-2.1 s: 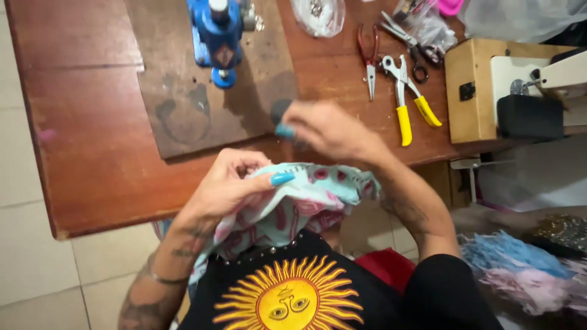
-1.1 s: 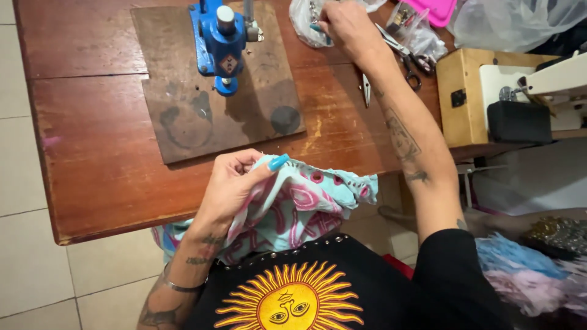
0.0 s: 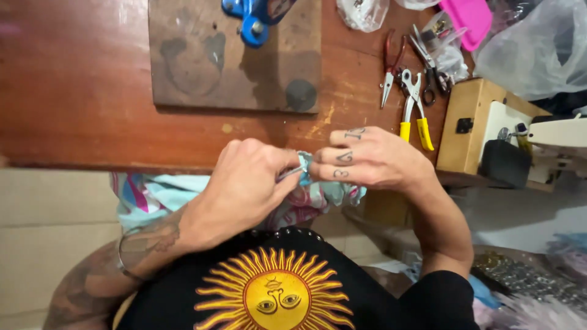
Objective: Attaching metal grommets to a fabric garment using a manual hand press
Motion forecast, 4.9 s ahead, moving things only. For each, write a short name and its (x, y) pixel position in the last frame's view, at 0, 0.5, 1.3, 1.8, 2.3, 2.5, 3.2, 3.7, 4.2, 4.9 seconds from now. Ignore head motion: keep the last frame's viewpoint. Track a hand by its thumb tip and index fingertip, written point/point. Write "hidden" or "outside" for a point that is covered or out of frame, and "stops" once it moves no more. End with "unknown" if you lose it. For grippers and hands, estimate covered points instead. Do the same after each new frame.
light blue garment with pink print: (266, 197) (259, 201) (252, 200) (256, 202) (259, 208) (268, 176) (256, 138) (255, 130) (252, 140) (242, 141)
small metal grommet: hidden hidden hidden hidden (278, 167) (284, 119) hidden hidden hidden hidden
left hand: (301, 173)/(296, 176) (299, 177)/(287, 184) (309, 187)/(299, 193) (305, 196)/(299, 197) (268, 185)/(257, 185) (252, 128)/(256, 136) (234, 17)/(237, 34) (232, 17)/(233, 36) (233, 18)/(228, 41) (224, 17)/(221, 36)
right hand: (330, 182)/(318, 173) (317, 181)/(316, 179) (321, 178)/(309, 180) (308, 191)/(308, 190) (302, 143)/(302, 158) (308, 94)/(311, 118) (284, 8)/(286, 34) (283, 15)/(287, 41) outside unknown

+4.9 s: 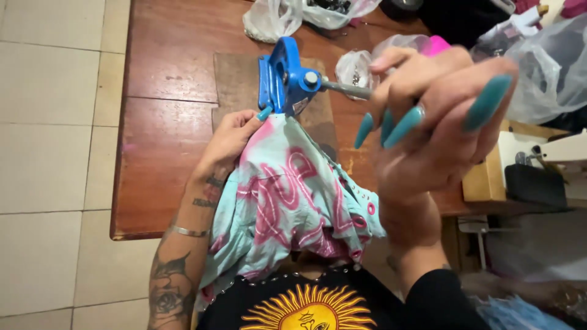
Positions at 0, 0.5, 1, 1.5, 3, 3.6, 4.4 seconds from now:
light blue garment with pink print: (286, 197) (280, 195) (280, 201) (292, 201) (317, 224) (321, 210) (312, 227)
metal lever of the blue hand press: (358, 92) (343, 126) (340, 134) (342, 53) stops
left hand: (266, 115)/(264, 127) (267, 112)/(267, 124) (267, 113)/(267, 125) (272, 111)/(273, 119) (314, 191)/(314, 181) (306, 173)/(301, 178) (302, 198)/(299, 191)
right hand: (474, 94)/(451, 84) (418, 174)/(419, 189) (366, 225)/(370, 213) (340, 62)/(334, 50) (339, 176)/(337, 181) (329, 91)/(334, 95) (327, 140)/(330, 144)

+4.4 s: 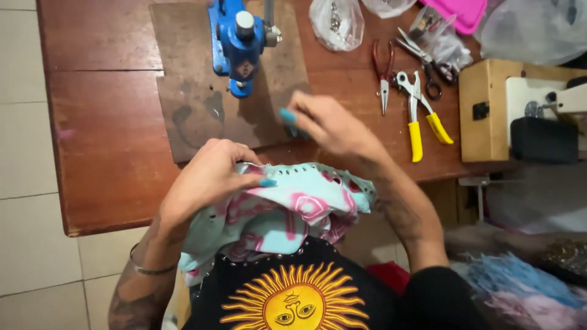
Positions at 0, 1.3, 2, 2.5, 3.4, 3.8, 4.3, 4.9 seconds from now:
light blue garment with pink print: (280, 211) (275, 214) (274, 218) (273, 219) (270, 221) (270, 222) (273, 223) (271, 227)
left hand: (267, 180)/(264, 171) (263, 183)/(259, 173) (259, 176)/(251, 171) (261, 180)/(256, 172) (264, 184)/(258, 181) (264, 186)/(261, 182) (267, 191)/(260, 189) (264, 194)/(262, 198)
right hand: (290, 110)/(296, 113) (286, 119)/(281, 118) (272, 164)/(262, 160) (273, 173)/(265, 168) (267, 167)/(268, 173) (267, 171)/(265, 171) (274, 175)/(265, 176) (280, 178)/(265, 180)

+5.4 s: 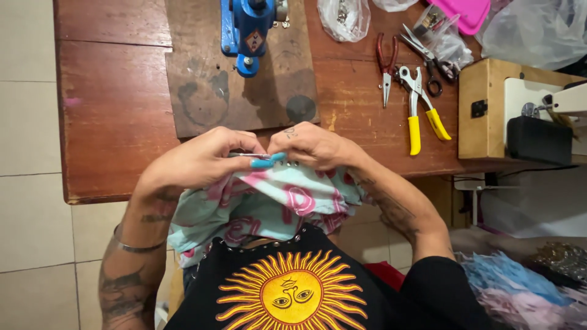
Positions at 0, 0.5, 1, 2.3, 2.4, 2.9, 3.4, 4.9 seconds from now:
light blue garment with pink print: (271, 202) (273, 197) (274, 188) (287, 185) (287, 185) (286, 179) (280, 182) (274, 182)
left hand: (260, 164)/(260, 172) (266, 159)/(266, 168) (279, 154)/(274, 159) (272, 145)/(274, 147) (274, 140)/(275, 145) (280, 136)/(281, 137) (280, 149)/(285, 145) (268, 127)/(267, 141)
right hand: (281, 154)/(268, 157) (276, 145)/(278, 151) (273, 137)/(275, 143) (354, 11)/(357, 10) (350, 24)/(354, 25) (320, 127)/(310, 133) (302, 141)/(297, 142) (284, 86)/(294, 72)

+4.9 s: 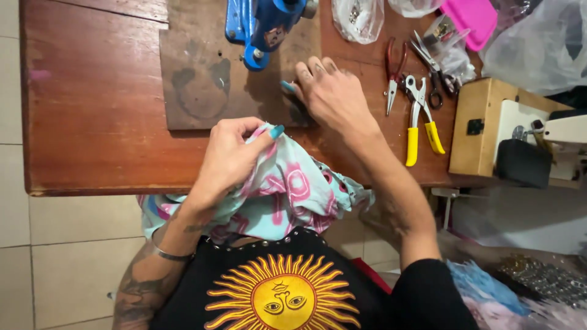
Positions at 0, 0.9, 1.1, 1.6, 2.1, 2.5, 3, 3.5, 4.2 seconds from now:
light blue garment with pink print: (275, 191) (283, 194) (283, 193) (287, 197) (290, 194) (293, 198) (294, 201) (263, 194) (256, 158)
small metal grommet: hidden (289, 130) (296, 139) (297, 146) (298, 152) (299, 155) hidden hidden hidden
left hand: (273, 131)/(270, 145) (280, 138)/(284, 142) (283, 142)/(287, 144) (288, 152)/(292, 150) (288, 159)/(293, 155) (286, 161)/(296, 160) (286, 165)/(297, 165) (273, 150)/(276, 151) (229, 44)/(226, 60)
right hand: (292, 84)/(303, 70) (306, 130)/(299, 126) (307, 145)/(305, 137) (301, 150)/(301, 143) (300, 157)/(301, 150) (299, 160)/(302, 152) (297, 164)/(299, 155) (291, 145)/(289, 152) (281, 53)/(278, 63)

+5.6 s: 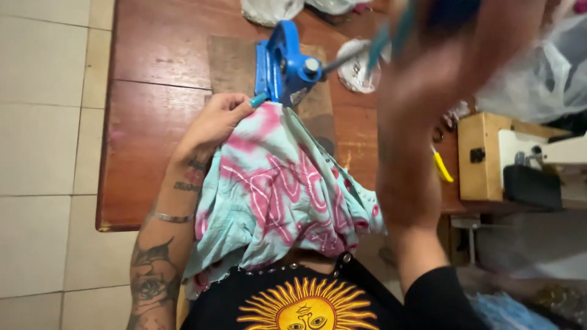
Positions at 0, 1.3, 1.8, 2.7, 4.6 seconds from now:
light blue garment with pink print: (275, 188) (278, 197) (291, 207) (318, 250) (313, 214)
left hand: (259, 104)/(250, 119) (260, 100)/(260, 106) (266, 112)/(264, 121) (297, 217)/(294, 223) (286, 183)/(283, 188)

